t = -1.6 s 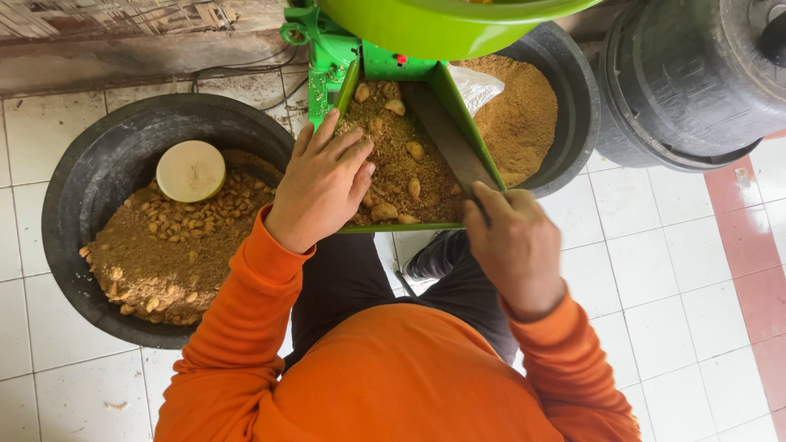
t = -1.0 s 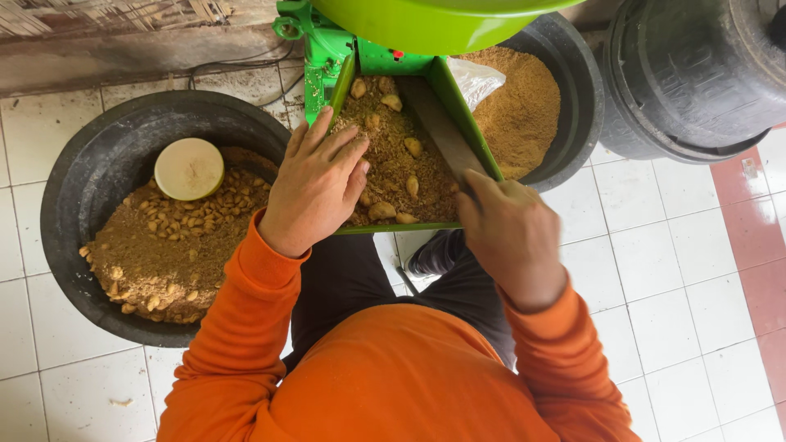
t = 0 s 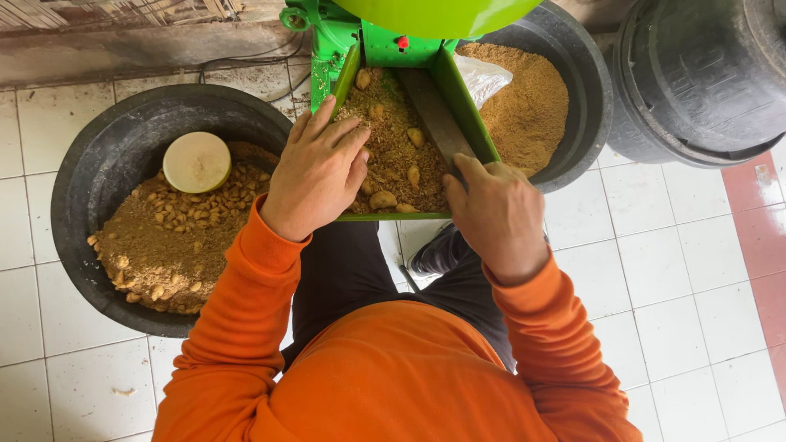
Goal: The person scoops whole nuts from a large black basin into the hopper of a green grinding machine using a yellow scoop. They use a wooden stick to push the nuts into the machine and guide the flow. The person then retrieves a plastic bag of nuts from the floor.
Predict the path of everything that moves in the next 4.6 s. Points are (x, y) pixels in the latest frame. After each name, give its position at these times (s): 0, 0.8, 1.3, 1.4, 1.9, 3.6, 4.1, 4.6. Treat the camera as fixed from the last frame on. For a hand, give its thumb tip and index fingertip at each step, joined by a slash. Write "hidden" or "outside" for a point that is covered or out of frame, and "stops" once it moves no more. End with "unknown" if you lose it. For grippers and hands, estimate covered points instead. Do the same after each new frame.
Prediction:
flat wooden stick: (440, 128) (515, 174) (527, 191) (538, 208) (442, 132) hidden hidden hidden
left hand: (361, 156)/(363, 131) (366, 158)/(366, 132) (367, 160)/(366, 133) (367, 161)/(366, 134) (366, 162)/(365, 136) (162, 284)/(150, 282) (140, 286)/(106, 283) (129, 305)/(108, 298)
right hand: (453, 179)/(465, 164) (599, 251)/(598, 225) (588, 253)/(595, 219) (611, 275)/(615, 239) (478, 188)/(483, 166) unknown

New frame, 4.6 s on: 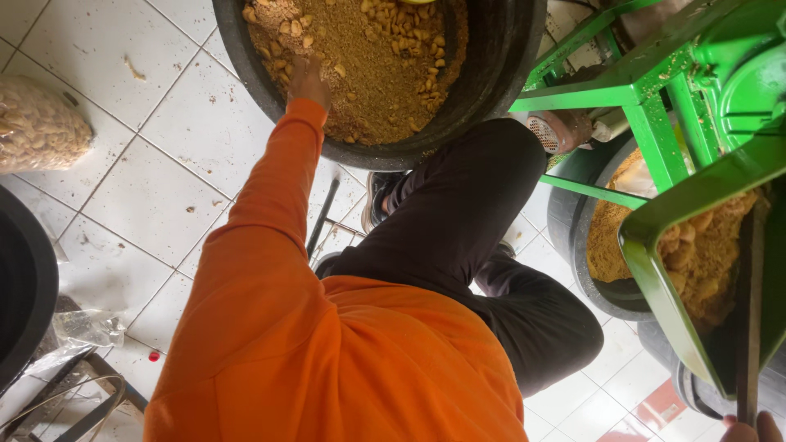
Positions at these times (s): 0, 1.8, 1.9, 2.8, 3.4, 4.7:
clear plastic bag of nuts: (39, 125) (39, 125) (39, 125) (25, 222) (172, 215) (191, 191)
left hand: (324, 61)/(317, 33) (446, 134)/(452, 175) (509, 172)/(489, 169) (67, 161)/(78, 173) (174, 247)/(174, 257) (265, 231)/(257, 228)

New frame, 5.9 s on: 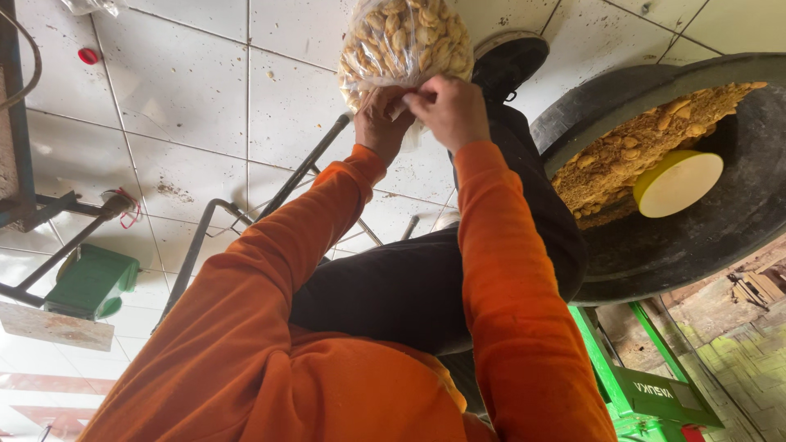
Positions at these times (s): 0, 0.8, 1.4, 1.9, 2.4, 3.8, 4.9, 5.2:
clear plastic bag of nuts: (405, 52) (417, 120) (469, 97) (470, 84) (467, 69) outside outside outside
left hand: (413, 113)/(403, 95) (408, 125)/(411, 117) (443, 90)/(437, 81) (442, 77)/(441, 51) (442, 67)/(421, 55) (424, 257)/(457, 244) (444, 214)/(482, 189) (474, 210)/(493, 190)
right hand: (414, 95)/(424, 94) (436, 139)/(442, 126) (600, 321)/(614, 309) (556, 334)/(571, 324) (555, 329)/(569, 320) (654, 368)/(616, 299) (715, 334)/(660, 254) (703, 330)/(635, 254)

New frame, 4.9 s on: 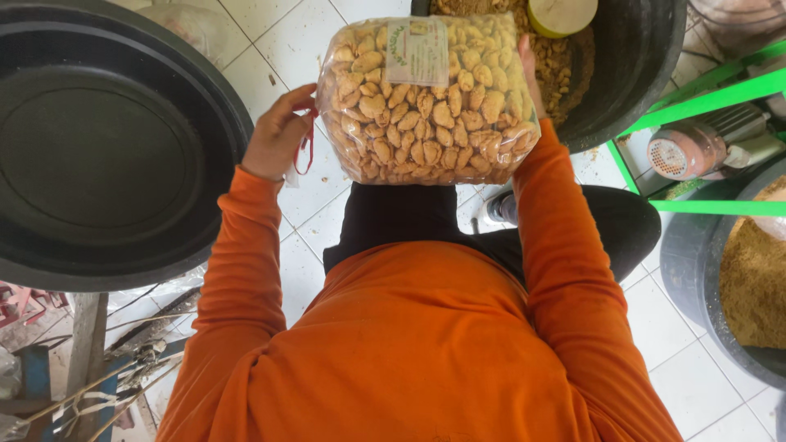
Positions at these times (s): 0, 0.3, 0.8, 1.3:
clear plastic bag of nuts: (427, 101) (417, 91) (429, 80) (447, 74)
left hand: (304, 123)/(313, 91) (313, 103)/(310, 83) (322, 93)/(328, 90) (247, 97)/(294, 91)
right hand: (532, 33)/(464, 30) (503, 35)/(437, 42) (538, 40)/(484, 40) (567, 45)/(528, 11)

